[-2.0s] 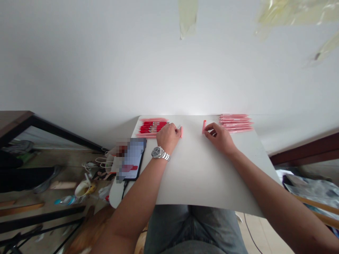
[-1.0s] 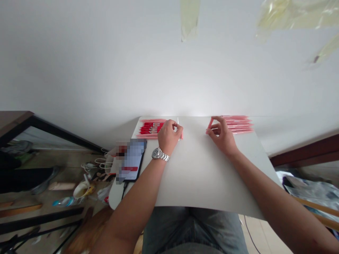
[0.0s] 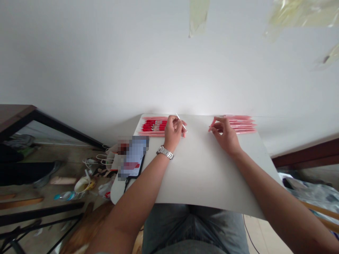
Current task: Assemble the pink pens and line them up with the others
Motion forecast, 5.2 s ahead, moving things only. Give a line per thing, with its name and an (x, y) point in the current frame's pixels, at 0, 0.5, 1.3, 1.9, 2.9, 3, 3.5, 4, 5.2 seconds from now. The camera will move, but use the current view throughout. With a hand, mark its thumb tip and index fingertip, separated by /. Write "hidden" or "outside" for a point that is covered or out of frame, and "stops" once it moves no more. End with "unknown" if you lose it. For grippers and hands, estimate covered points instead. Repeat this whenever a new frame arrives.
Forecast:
pink pen upper barrel: (212, 125) (212, 125) (216, 123) (216, 124) (213, 125) (211, 128) (214, 123) (204, 129) (202, 128)
white pen refill: (182, 123) (183, 123) (184, 123) (184, 123) (184, 122) (185, 122) (185, 121) (186, 120) (189, 122)
left hand: (183, 119)/(178, 122) (184, 119)/(181, 121) (185, 119)/(182, 122) (185, 120)/(182, 122) (186, 120)/(182, 121) (186, 120)/(183, 121) (185, 118)/(182, 119) (183, 118)/(181, 120) (191, 123)/(187, 123)
right hand: (212, 129)/(214, 119) (212, 129)/(214, 120) (215, 127)/(221, 120) (215, 127)/(222, 120) (212, 129)/(215, 122) (211, 130)/(213, 123) (212, 131)/(216, 119) (210, 133)/(206, 131) (208, 134)/(204, 131)

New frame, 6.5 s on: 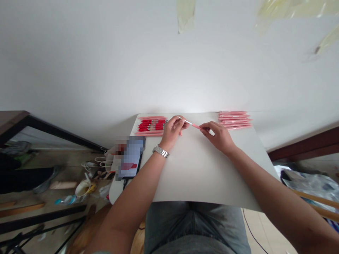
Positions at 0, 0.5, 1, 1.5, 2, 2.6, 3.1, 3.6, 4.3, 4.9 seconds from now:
pink pen upper barrel: (198, 127) (205, 121) (212, 119) (210, 121) (211, 121) (210, 122) (208, 123) (212, 122) (218, 114) (211, 120)
left hand: (185, 120)/(186, 122) (176, 115)/(177, 117) (178, 116)/(178, 118) stops
right hand: (202, 130)/(200, 129) (206, 126)/(207, 122) (210, 124)/(214, 114) (209, 124)/(213, 114) (210, 123)/(215, 115) (208, 124)/(214, 118) (207, 125)/(210, 121) (210, 123)/(215, 116) (216, 118)/(221, 108) (210, 122)/(212, 114)

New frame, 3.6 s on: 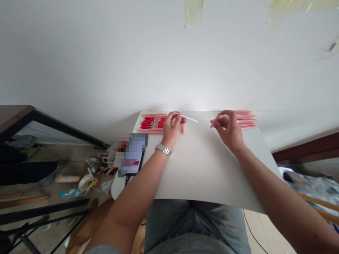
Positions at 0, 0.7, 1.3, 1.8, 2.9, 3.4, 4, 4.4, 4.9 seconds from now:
pink pen upper barrel: (215, 121) (222, 113) (215, 119) (225, 113) (208, 123) (207, 127) (207, 127) stops
white pen refill: (187, 118) (187, 117) (187, 118) (187, 118) (187, 117) (190, 118) (194, 121) stops
left hand: (182, 114)/(181, 116) (182, 114)/(181, 116) (183, 114)/(182, 116) (182, 114)/(182, 117) (182, 114)/(182, 115) (185, 115)/(185, 116) (191, 120)/(192, 120) (195, 123)/(196, 124) (195, 123)/(195, 123)
right hand: (213, 122)/(218, 115) (220, 117)/(225, 106) (213, 120)/(215, 113) (220, 115)/(218, 116) (207, 126)/(205, 126) (206, 129)/(203, 128) (206, 129)/(203, 126) (205, 130)/(201, 127) (205, 130)/(205, 128)

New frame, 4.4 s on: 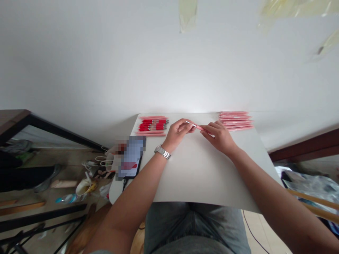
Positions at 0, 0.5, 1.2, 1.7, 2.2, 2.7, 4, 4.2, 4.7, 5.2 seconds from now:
pink pen upper barrel: (203, 129) (202, 128) (202, 127) (202, 127) (204, 124) stops
white pen refill: (194, 125) (193, 124) (193, 124) (193, 123) (194, 120) (197, 117) (197, 117) (197, 117) (197, 117) (195, 119)
left hand: (193, 125)/(194, 125) (192, 125)/(193, 124) (192, 125)/(193, 124) (191, 123)/(193, 122) (183, 118)/(184, 118) (177, 123)/(180, 120) (181, 126)/(181, 125) (181, 126)/(181, 125) (180, 127)/(181, 127) (179, 122)/(182, 120)
right hand: (202, 132)/(199, 129) (202, 131)/(203, 129) (204, 129)/(202, 127) (204, 129)/(202, 127) (206, 127)/(204, 125) stops

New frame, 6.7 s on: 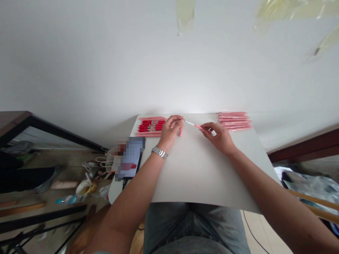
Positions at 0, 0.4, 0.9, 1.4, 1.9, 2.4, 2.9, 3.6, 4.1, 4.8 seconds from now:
small metal pen spring: (184, 121) (185, 121) (187, 122) (187, 123) (187, 122) (186, 121) (190, 119) stops
left hand: (184, 121)/(182, 119) (184, 122)/(183, 120) (187, 123)/(186, 122) (188, 124)/(187, 123) (186, 123)/(185, 122) (186, 123)/(185, 121) (183, 121)/(183, 122) (183, 129)/(186, 127) (184, 130)/(186, 126) (185, 125)/(185, 121)

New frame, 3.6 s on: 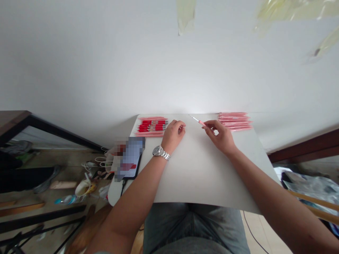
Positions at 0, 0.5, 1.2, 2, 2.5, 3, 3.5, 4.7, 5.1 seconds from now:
pink pen lower barrel: (182, 129) (182, 129) (180, 126) (181, 121) (179, 119) (179, 119) (180, 119) (183, 120) (187, 122)
small metal pen spring: (192, 116) (192, 116) (192, 118) (190, 120) (188, 121) (188, 122) (187, 122) hidden hidden
left hand: (183, 129)/(186, 128) (184, 130)/(186, 126) (185, 125)/(185, 121) (181, 119)/(180, 117) (177, 116)/(175, 116) (176, 116)/(175, 116) (178, 116)/(176, 116) (180, 118)/(179, 117) (186, 121)/(184, 121)

